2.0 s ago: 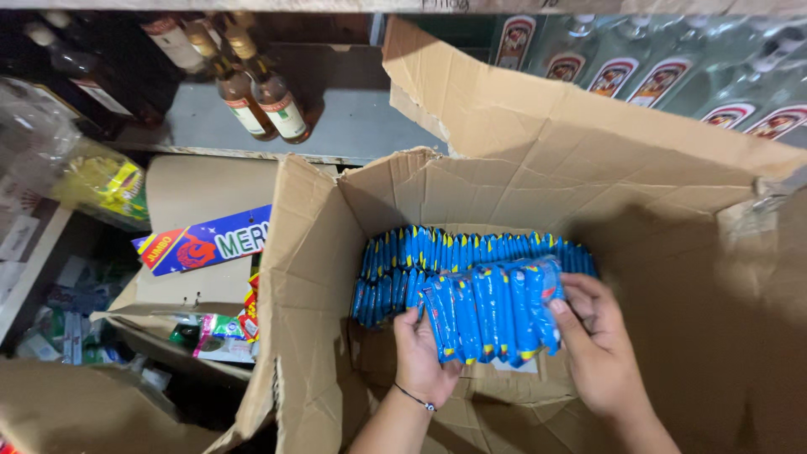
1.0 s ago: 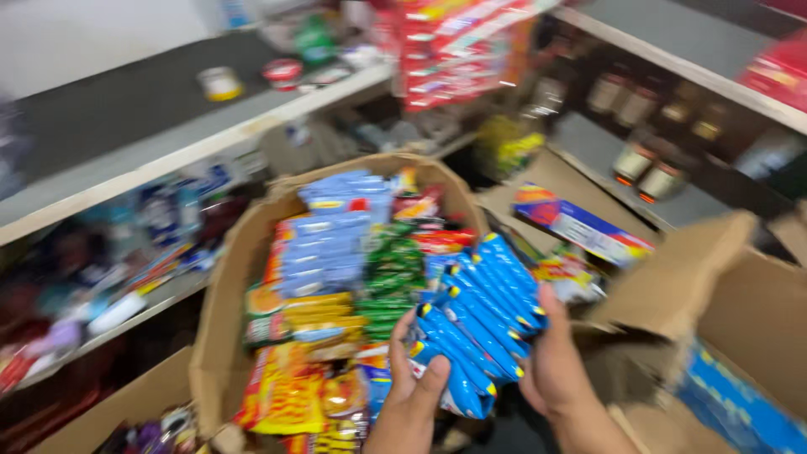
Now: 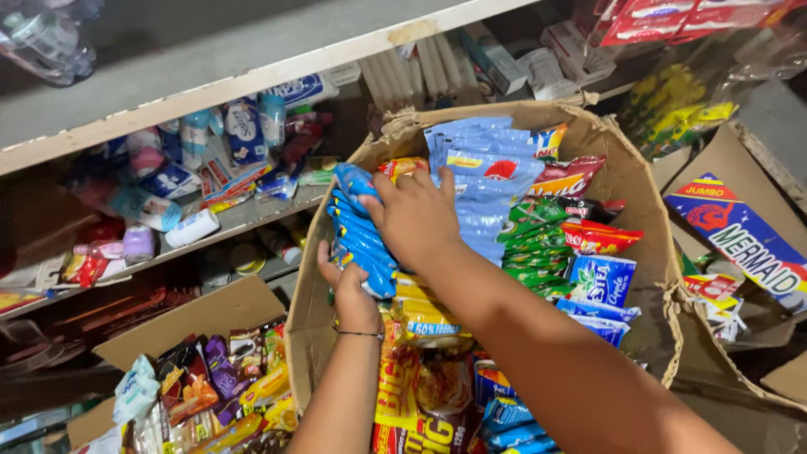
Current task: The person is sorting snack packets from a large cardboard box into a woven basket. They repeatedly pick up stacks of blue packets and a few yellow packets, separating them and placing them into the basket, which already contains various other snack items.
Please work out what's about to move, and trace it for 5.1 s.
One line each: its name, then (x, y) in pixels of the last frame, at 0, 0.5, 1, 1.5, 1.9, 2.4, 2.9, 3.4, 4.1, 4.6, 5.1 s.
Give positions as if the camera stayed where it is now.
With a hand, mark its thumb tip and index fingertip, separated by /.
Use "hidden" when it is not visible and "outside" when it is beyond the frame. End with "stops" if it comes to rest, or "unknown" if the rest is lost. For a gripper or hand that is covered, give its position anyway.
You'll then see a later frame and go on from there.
strip of blue sachets: (359, 231) (361, 233) (363, 213) (399, 225) hidden hidden hidden hidden hidden hidden hidden
strip of blue sachets: (798, 438) (798, 438) (798, 438) (798, 438) (798, 438) (798, 438) outside outside outside outside outside
left hand: (357, 270)/(330, 242) (348, 287)/(320, 285) (332, 231)/(347, 217) (399, 288)/(405, 284) outside outside outside outside outside outside outside
right hand: (374, 206)/(387, 193) (385, 210)/(389, 163) (524, 450)/(526, 403) outside outside outside outside outside outside outside outside

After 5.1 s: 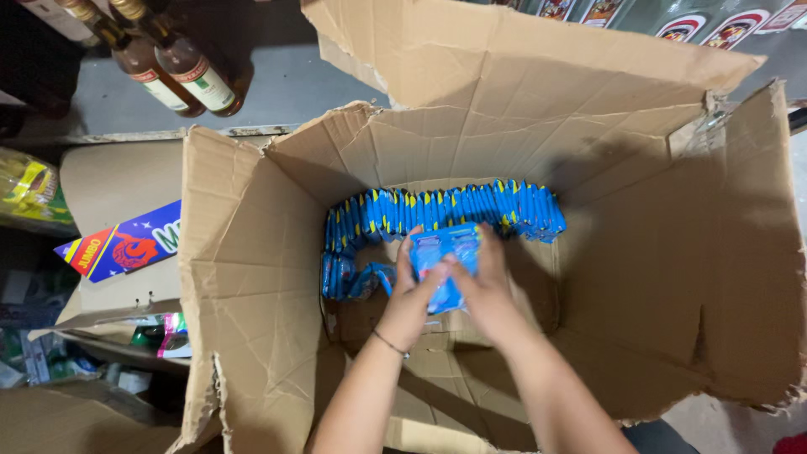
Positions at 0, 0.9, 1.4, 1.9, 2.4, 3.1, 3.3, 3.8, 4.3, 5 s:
strip of blue sachets: (444, 265) (495, 233) (444, 271) (512, 240) (466, 276) (524, 233) (543, 227) (463, 284) (550, 223) (474, 251)
left hand: (433, 258)/(419, 226) (415, 257)/(423, 251) (408, 272)/(413, 230) (419, 254)/(429, 250) (423, 269)/(423, 234) (459, 309)/(451, 259) (436, 272)/(438, 269) (401, 259)/(442, 262) (427, 268)/(449, 294) (414, 260)/(421, 241)
right hand: (456, 255)/(473, 225) (530, 230)/(498, 210) (449, 282)/(460, 223) (581, 230)/(537, 197) (485, 278)/(476, 220) (594, 236)/(529, 197) (642, 228)/(564, 199) (512, 278)/(462, 260) (651, 246)/(581, 220) (544, 239)/(508, 227)

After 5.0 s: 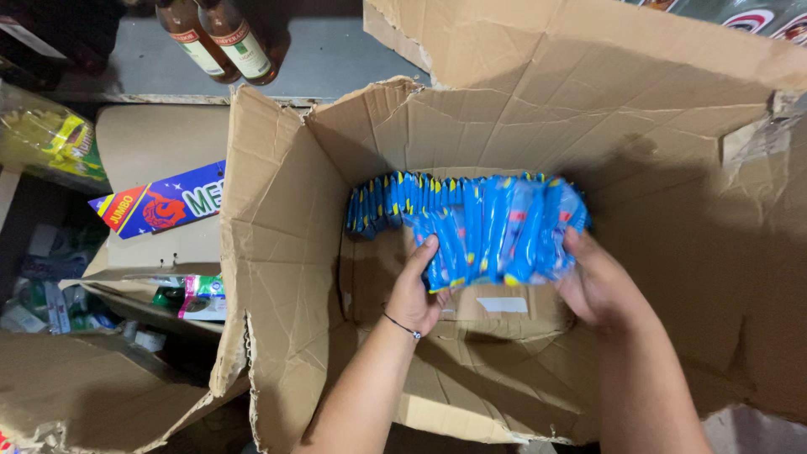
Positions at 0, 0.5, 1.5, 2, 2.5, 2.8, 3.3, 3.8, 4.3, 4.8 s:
strip of blue sachets: (496, 233) (504, 276) outside outside outside outside hidden hidden hidden hidden
strip of blue sachets: (388, 198) (388, 198) (388, 198) (388, 198) (388, 198) (388, 198) (388, 198) (388, 198) (399, 192) (359, 197)
left hand: (433, 240)/(440, 222) (449, 293)/(423, 237) outside outside outside outside (419, 374)/(421, 340) (391, 266)/(400, 252) (381, 267)/(399, 244) (414, 250)/(407, 239)
right hand: (570, 224)/(532, 211) (609, 249)/(573, 225) outside outside outside outside (418, 349)/(414, 329) (346, 235)/(338, 236) (354, 226)/(347, 201) (365, 194)/(368, 192)

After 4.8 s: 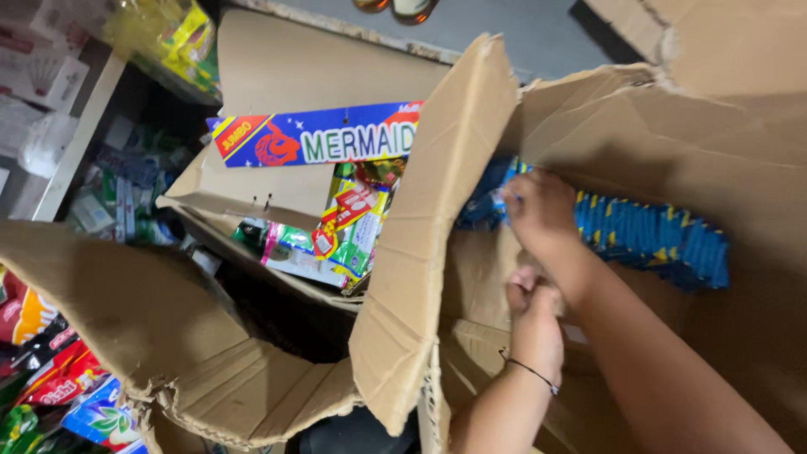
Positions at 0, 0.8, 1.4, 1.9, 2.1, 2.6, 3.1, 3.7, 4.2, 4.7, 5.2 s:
strip of blue sachets: (498, 195) outside (678, 342) outside outside (687, 344) outside (780, 354) (714, 373) outside (743, 368)
left hand: (549, 287)/(537, 266) (648, 353)/(629, 327) (618, 333)/(599, 281) (662, 372)/(678, 339) (610, 327)/(616, 311) (569, 280)/(576, 261) (699, 419)/(665, 289) (563, 279)/(572, 276) (632, 339)/(611, 269) (627, 343)/(602, 325) (614, 320)/(606, 278)
right hand: (507, 195)/(510, 193) outside (652, 320)/(674, 287) outside outside (634, 322)/(695, 281) (755, 356)/(748, 314) (787, 355)/(727, 316) (651, 354)/(677, 285) outside (689, 354)/(665, 305)

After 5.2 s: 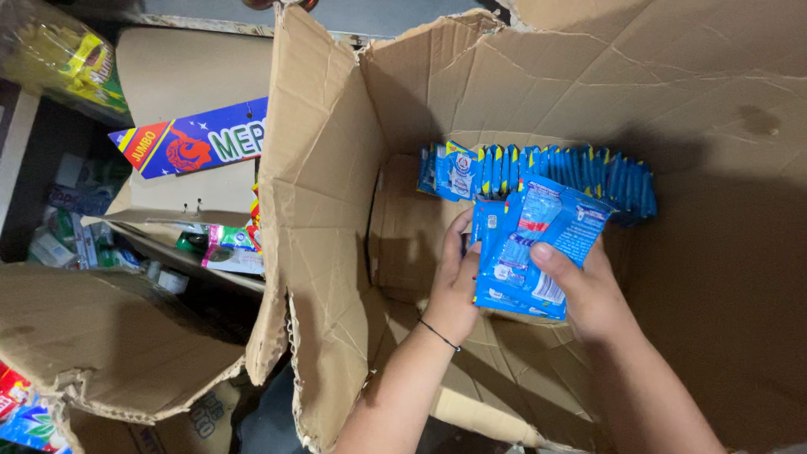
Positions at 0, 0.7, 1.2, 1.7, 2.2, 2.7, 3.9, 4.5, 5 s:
strip of blue sachets: (536, 248) (645, 216) (545, 260) (566, 355) outside outside outside stops
short strip of blue sachets: (453, 172) (453, 172) (453, 172) (453, 172) (453, 172) (453, 172) (453, 172) (453, 172) (430, 157)
left hand: (479, 245)/(476, 211) (494, 245)/(475, 210) (494, 255)/(489, 219) (512, 413)/(450, 287) outside outside outside (437, 253)/(437, 237) (422, 218)/(408, 201)
right hand: (541, 254)/(532, 220) (754, 212)/(659, 158) (572, 259)/(546, 239) (620, 404)/(614, 298) outside outside outside (461, 251)/(451, 233) (408, 176)/(409, 167)

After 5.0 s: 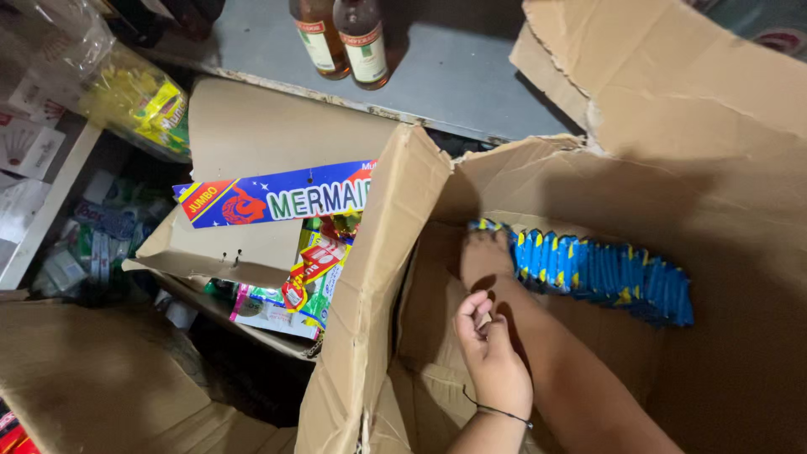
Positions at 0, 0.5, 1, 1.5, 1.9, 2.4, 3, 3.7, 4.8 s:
short strip of blue sachets: (496, 237) (527, 260) (776, 333) (607, 354) (689, 352) (618, 360) outside outside outside
left hand: (498, 319)/(484, 297) (540, 319)/(500, 282) (622, 373)/(611, 362) (597, 364)/(588, 320) (612, 429)/(631, 364) (636, 393)/(602, 337) outside outside outside
right hand: (471, 253)/(472, 243) (542, 274)/(560, 258) outside (640, 376)/(691, 342) (740, 368)/(726, 343) (661, 372)/(661, 343) outside/(657, 453) outside outside

